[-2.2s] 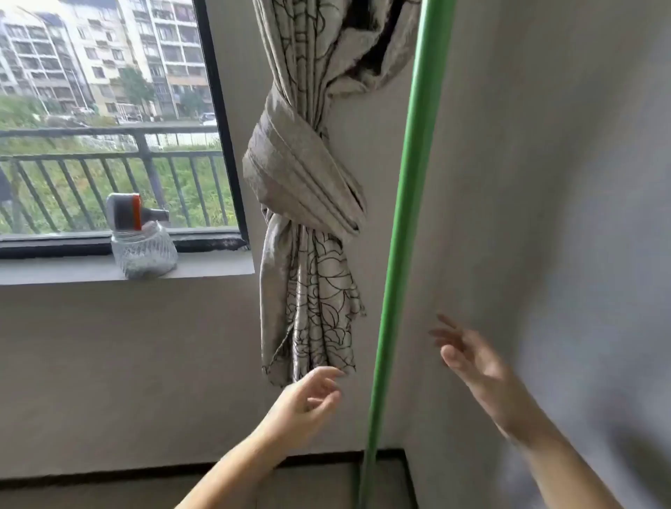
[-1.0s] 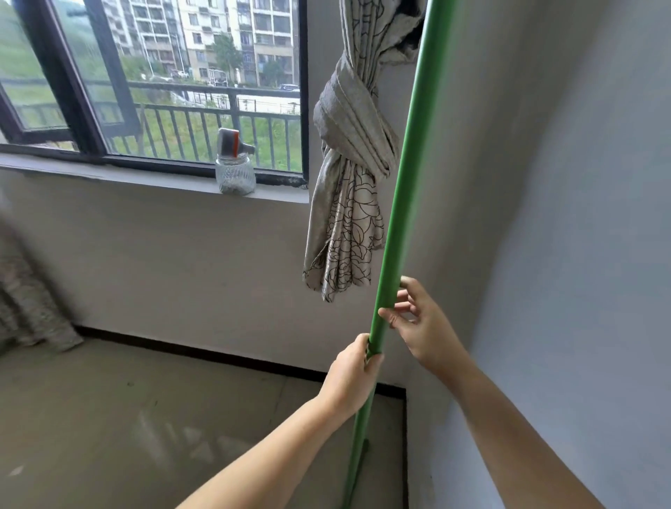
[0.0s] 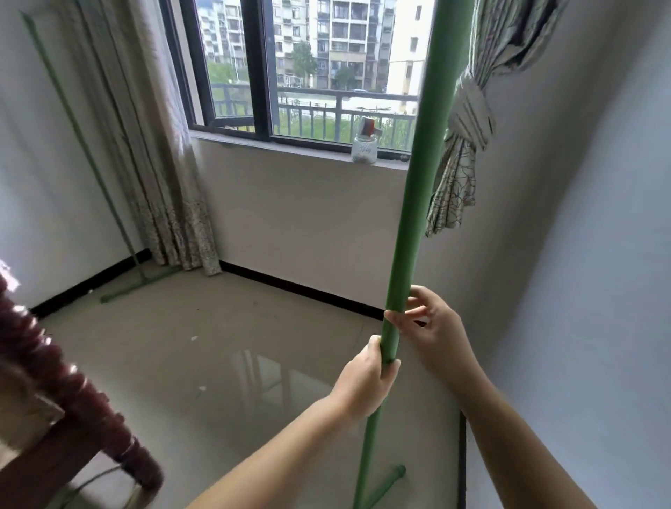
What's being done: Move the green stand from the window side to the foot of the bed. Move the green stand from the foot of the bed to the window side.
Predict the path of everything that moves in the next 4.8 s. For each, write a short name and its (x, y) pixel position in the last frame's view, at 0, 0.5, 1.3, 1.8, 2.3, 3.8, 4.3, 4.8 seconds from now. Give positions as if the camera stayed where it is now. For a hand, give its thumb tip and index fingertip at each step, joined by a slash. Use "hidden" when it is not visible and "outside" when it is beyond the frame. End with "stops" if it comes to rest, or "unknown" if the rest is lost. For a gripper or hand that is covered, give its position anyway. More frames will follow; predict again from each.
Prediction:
green pipe clothes stand: (404, 262) outside hidden hidden hidden (164, 282) stops
left hand: (397, 357)/(385, 354) outside unknown
right hand: (386, 313)/(389, 297) outside unknown

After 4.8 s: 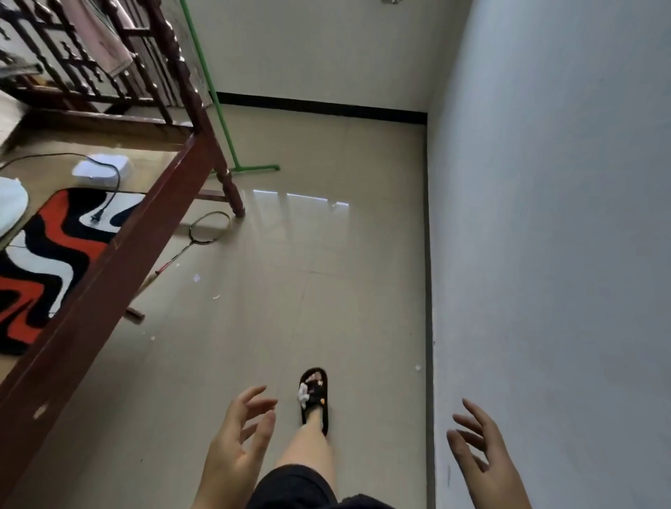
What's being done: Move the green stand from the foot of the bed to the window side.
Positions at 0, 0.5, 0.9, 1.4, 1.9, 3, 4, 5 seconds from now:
green pipe clothes stand: (210, 84) (210, 84) (210, 84) (210, 84) (210, 84) (120, 60) (310, 51) (450, 3)
left hand: (276, 417)/(277, 391) (284, 165)/(286, 155) (325, 78)/(324, 79) (304, 38)/(301, 34) (273, 8)/(269, 3) outside outside outside
right hand: (446, 434)/(456, 404) (394, 180)/(404, 170) (406, 88)/(411, 79) (366, 32)/(367, 27) (318, 2)/outside outside outside outside

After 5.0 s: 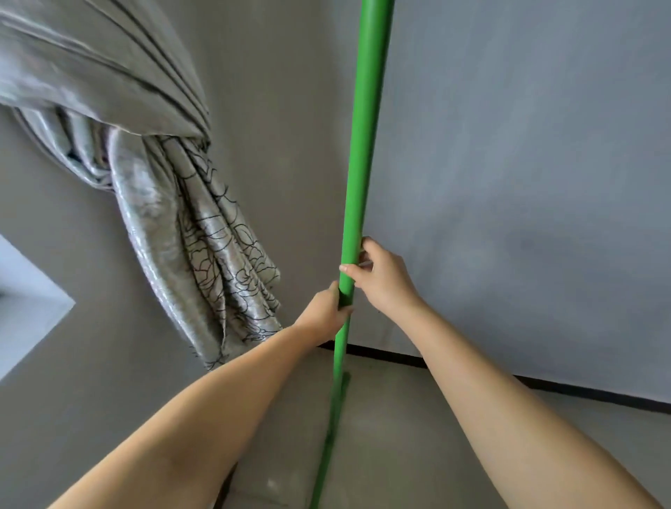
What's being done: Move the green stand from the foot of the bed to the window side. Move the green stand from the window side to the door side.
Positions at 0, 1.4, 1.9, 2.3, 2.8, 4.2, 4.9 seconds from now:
green pipe clothes stand: (351, 241) outside outside outside outside outside outside
left hand: (348, 308)/(343, 297) (276, 322)/(280, 297) outside outside outside outside outside
right hand: (339, 266)/(347, 257) (337, 376)/(358, 343) outside outside outside outside outside

